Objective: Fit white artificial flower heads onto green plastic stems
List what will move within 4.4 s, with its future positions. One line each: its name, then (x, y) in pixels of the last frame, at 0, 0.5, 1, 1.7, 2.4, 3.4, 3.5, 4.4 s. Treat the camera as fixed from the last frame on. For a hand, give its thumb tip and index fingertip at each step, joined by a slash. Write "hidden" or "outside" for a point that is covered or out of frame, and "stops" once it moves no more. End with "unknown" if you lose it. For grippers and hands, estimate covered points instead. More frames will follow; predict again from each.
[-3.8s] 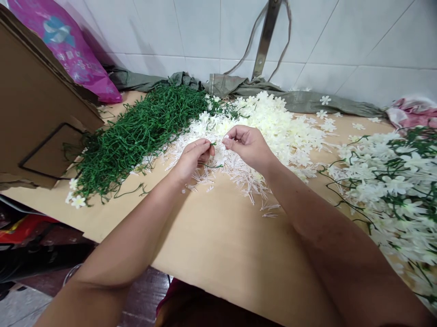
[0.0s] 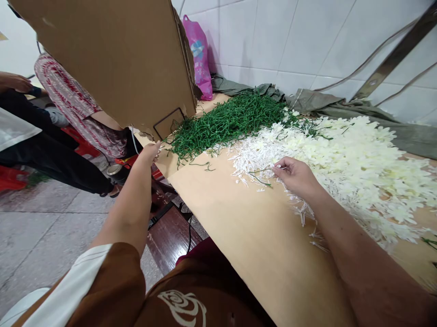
green plastic stem: (258, 174) (258, 175) (257, 175) (257, 174) (258, 173) (273, 157) (273, 159) (306, 178)
white flower head: (277, 167) (276, 168) (276, 168) (276, 169) (276, 167) (302, 152) (304, 154) (324, 175)
small white flower sprig: (163, 148) (164, 152) (166, 157) stops
right hand: (272, 169)/(274, 170) (272, 171)/(273, 173) (273, 171)/(274, 173) (272, 170)/(273, 173) (272, 169)/(273, 172) (294, 154)/(298, 157) (294, 155)/(299, 158) (331, 172)/(325, 176)

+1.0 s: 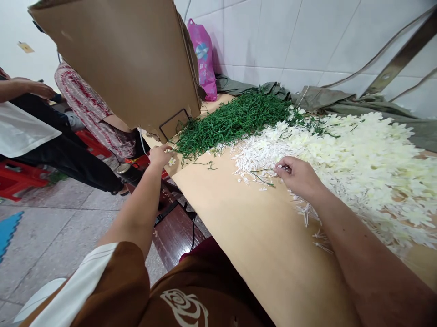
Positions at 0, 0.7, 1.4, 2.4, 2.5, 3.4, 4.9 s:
green plastic stem: (260, 174) (260, 173) (260, 172) (276, 156) (275, 157) (309, 177) (296, 184)
white flower head: (279, 167) (279, 167) (280, 166) (306, 150) (308, 152) (328, 174) (320, 180)
left hand: (174, 153)/(171, 150) (178, 131)/(177, 130) (182, 135)/(186, 134) (185, 156)/(183, 156) (197, 147)/(198, 147) (318, 171)/(308, 174) (317, 183)/(307, 184)
right hand: (276, 169)/(277, 172) (275, 169)/(276, 172) (275, 167)/(276, 171) (297, 152)/(301, 155) (297, 154)/(303, 156) (335, 170)/(329, 175) (324, 178)/(323, 187)

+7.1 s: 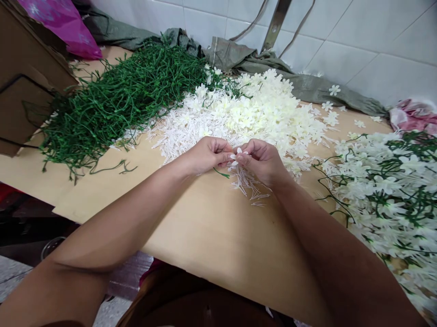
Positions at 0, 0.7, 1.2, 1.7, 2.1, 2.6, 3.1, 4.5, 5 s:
green plastic stem: (223, 169) (231, 168) (232, 164) (234, 166) (236, 164) (243, 144) hidden (195, 127) (206, 137)
white flower head: (237, 153) (235, 158) (240, 154) (242, 156) (241, 153) (252, 135) hidden hidden hidden
white flower head: hidden hidden hidden hidden hidden hidden hidden (207, 129) (217, 143)
left hand: (245, 162)/(231, 161) (244, 162)/(235, 163) (252, 151)/(233, 161) (252, 148)/(232, 162) (240, 150)/(230, 162) (250, 136)/(247, 139) (148, 49)/(175, 103) (202, 122)/(201, 123) (216, 133)/(211, 135)
right hand: (235, 158)/(245, 159) (236, 158)/(244, 161) (241, 152)/(243, 154) (243, 154)/(248, 156) (235, 157)/(245, 157) (256, 131)/(264, 137) (233, 168)/(237, 160) (240, 142)/(237, 143) (249, 131)/(240, 134)

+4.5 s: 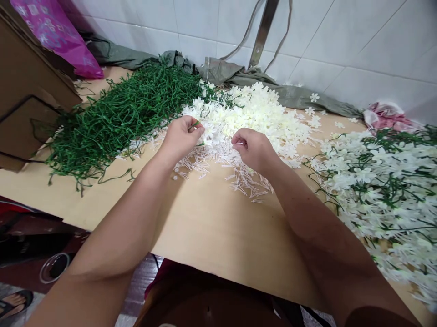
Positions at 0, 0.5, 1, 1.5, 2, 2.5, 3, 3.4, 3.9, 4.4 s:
green plastic stem: (196, 134) (206, 143) (210, 145) (211, 145) (210, 143) (210, 144) (216, 149) (219, 152) stops
white flower head: (207, 136) (216, 148) (220, 148) (221, 146) (221, 144) (220, 148) (224, 144) (226, 145) (227, 143) (225, 142)
left hand: (202, 130)/(201, 131) (215, 139)/(211, 141) (219, 142)/(216, 143) (220, 144)/(217, 145) (220, 141)/(216, 142) (223, 142)/(217, 143) (218, 138)/(219, 149) (224, 142)/(218, 150) stops
right hand: (237, 146)/(234, 147) (244, 136)/(236, 139) (234, 149)/(230, 151) (233, 139)/(237, 138) (228, 143)/(228, 143) (229, 144)/(226, 151) (229, 138)/(237, 134) (225, 140)/(233, 138) (227, 143)/(235, 141) (221, 144)/(233, 143)

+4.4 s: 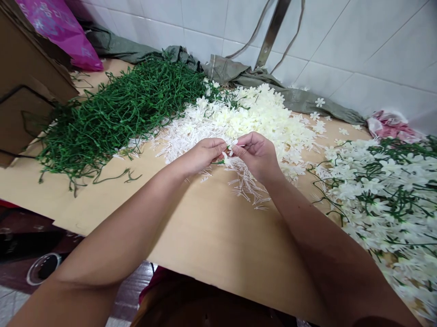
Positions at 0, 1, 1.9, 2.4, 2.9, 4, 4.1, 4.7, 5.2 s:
green plastic stem: (222, 156) (222, 164) (223, 163) (257, 156) hidden hidden hidden hidden hidden
green plastic stem: hidden hidden hidden hidden hidden (241, 138) (240, 146) (229, 153) (227, 151)
left hand: (233, 146)/(223, 156) (228, 153)/(221, 163) (237, 149)/(222, 159) (247, 150)/(243, 167) (236, 152)/(237, 163) (232, 135)/(235, 140) (237, 142)/(234, 148) (229, 146)/(235, 147) (230, 151)/(233, 155)
right hand: (228, 148)/(239, 147) (225, 155)/(235, 155) (227, 154)/(238, 152) (293, 164)/(297, 162) (383, 173)/(372, 165) (246, 140)/(256, 141) (246, 147)/(256, 147) (243, 163)/(242, 157) (263, 143)/(255, 145)

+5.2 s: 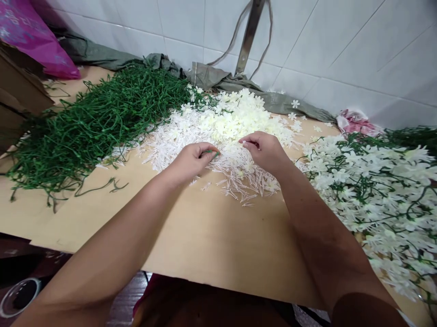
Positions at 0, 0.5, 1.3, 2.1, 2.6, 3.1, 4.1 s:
green plastic stem: (212, 153) (224, 134) (215, 146) (212, 156) (216, 160) (220, 162) (217, 153)
white flower head: hidden hidden (228, 144) (225, 149) (228, 154) (228, 155) (223, 150)
left hand: (216, 154)/(218, 157) (226, 137)/(223, 133) (228, 149)/(224, 148) (225, 149)/(217, 157) (230, 156)/(221, 160) (237, 159)/(225, 157) (221, 147)/(216, 156)
right hand: (246, 145)/(239, 146) (248, 146)/(245, 150) (240, 147)/(238, 151) (235, 149)/(232, 156) (234, 150)/(230, 156) (234, 150)/(233, 156) (235, 146)/(236, 149)

